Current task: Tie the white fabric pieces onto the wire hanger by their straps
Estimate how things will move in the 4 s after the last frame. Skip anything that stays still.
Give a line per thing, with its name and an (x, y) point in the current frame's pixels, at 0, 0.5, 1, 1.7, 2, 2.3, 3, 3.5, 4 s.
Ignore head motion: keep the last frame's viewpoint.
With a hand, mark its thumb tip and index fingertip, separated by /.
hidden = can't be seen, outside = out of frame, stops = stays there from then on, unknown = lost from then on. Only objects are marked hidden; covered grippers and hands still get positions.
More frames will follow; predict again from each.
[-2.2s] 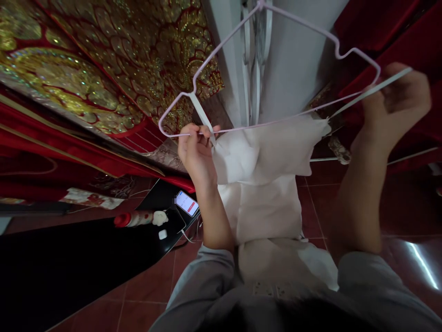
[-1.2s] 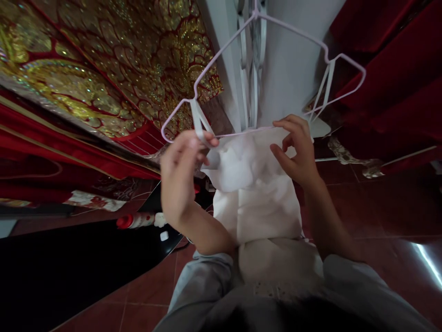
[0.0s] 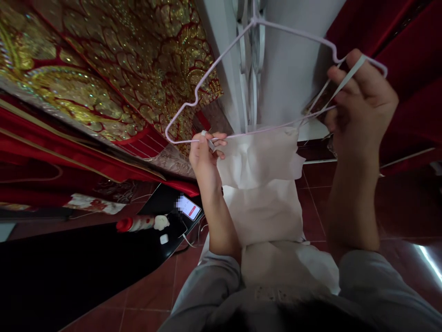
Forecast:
left hand: (203, 128)/(210, 140) (201, 129)/(207, 140) (163, 146)/(160, 136) (173, 127)/(179, 126) (172, 133)/(180, 140) (177, 135)/(184, 142) unknown
right hand: (335, 101)/(351, 56) (403, 97)/(436, 72) (294, 132)/(317, 99) (287, 135)/(307, 112) (353, 102)/(381, 80) (338, 75)/(344, 60) (266, 146)/(264, 133) (268, 147)/(264, 133) (311, 111)/(308, 97)

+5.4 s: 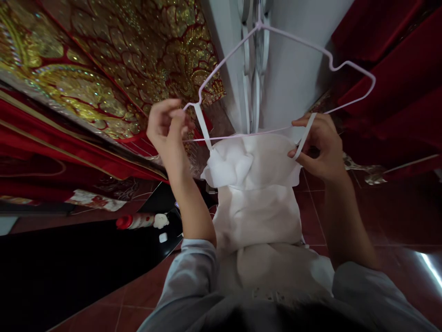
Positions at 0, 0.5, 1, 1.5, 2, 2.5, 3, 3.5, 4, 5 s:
left hand: (177, 111)/(174, 109) (189, 129)/(194, 135) (193, 132)/(200, 137) (159, 126)/(156, 112) (193, 134)/(204, 142) (196, 134)/(205, 143) (184, 149)/(184, 144) (154, 122)/(140, 111) (191, 111)/(188, 108) (188, 139)/(195, 142)
right hand: (283, 157)/(289, 127) (335, 110)/(366, 71) (295, 141)/(295, 121) (274, 146)/(279, 141) (302, 139)/(312, 117) unknown

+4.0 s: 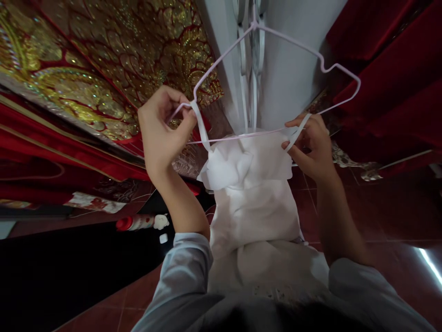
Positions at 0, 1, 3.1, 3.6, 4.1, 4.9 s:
white fabric garment with straps: (253, 186) (258, 185) (261, 183) (257, 186) (253, 185) (260, 182)
left hand: (190, 112)/(187, 109) (187, 139)/(195, 142) (199, 135)/(209, 144) (167, 145)/(161, 138) (194, 111)/(189, 106) (178, 124)/(181, 130)
right hand: (279, 147)/(283, 128) (313, 98)/(337, 67) (362, 116)/(384, 74) (292, 144)/(315, 105) (284, 150)/(308, 112) (355, 90)/(375, 64)

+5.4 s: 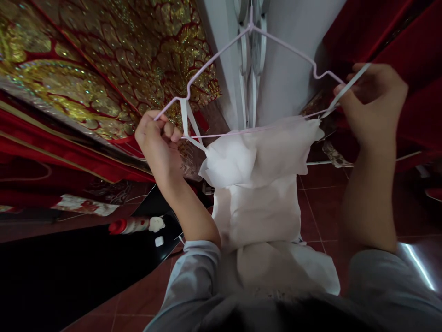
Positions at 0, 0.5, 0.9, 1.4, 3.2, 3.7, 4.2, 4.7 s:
pale pink wire hanger: (254, 85) (256, 84) (256, 86) (253, 87) (264, 83) (267, 84) (267, 84) (261, 82)
left hand: (162, 123)/(163, 125) (169, 125)/(168, 125) (198, 138)/(204, 143) (142, 133)/(146, 117) (195, 132)/(201, 140) (162, 142)/(128, 122) (186, 109)/(175, 100) (177, 129)/(183, 137)

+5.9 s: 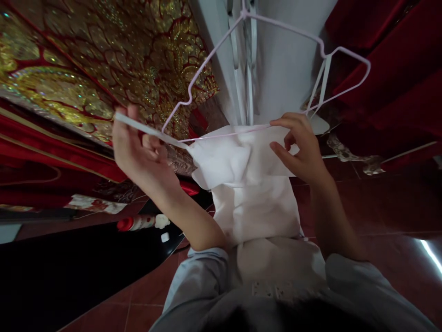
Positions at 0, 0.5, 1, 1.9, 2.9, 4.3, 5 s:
pale pink wire hanger: (257, 78) (251, 76) (252, 77) (253, 78) (253, 75) (244, 78) (247, 76)
left hand: (119, 124)/(132, 110) (181, 132)/(192, 142) (183, 132)/(194, 141) (187, 107)/(176, 102) (177, 131)/(188, 140) (189, 126)/(200, 137) (188, 127)/(200, 138)
right hand: (271, 146)/(269, 126) (301, 119)/(300, 100) unknown

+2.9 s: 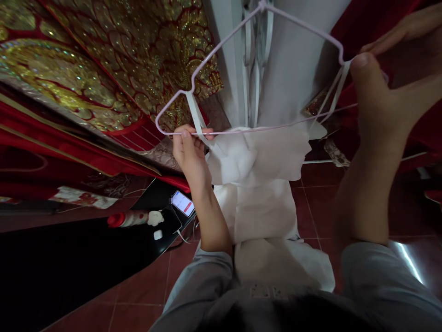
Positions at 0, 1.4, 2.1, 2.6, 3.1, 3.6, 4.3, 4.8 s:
left hand: (183, 125)/(192, 135) (197, 120)/(207, 133) (195, 121)/(206, 133) (172, 117)/(184, 116) (182, 96)/(169, 101) (192, 125)/(196, 129) (201, 131)/(205, 133) (172, 116)/(184, 106)
right hand: (359, 61)/(357, 48) (316, 120)/(328, 98) (384, 108)/(418, 88) (283, 145)/(286, 123) (278, 152)/(287, 125) (366, 106)/(377, 95) (271, 140)/(274, 124) (260, 151)/(259, 135)

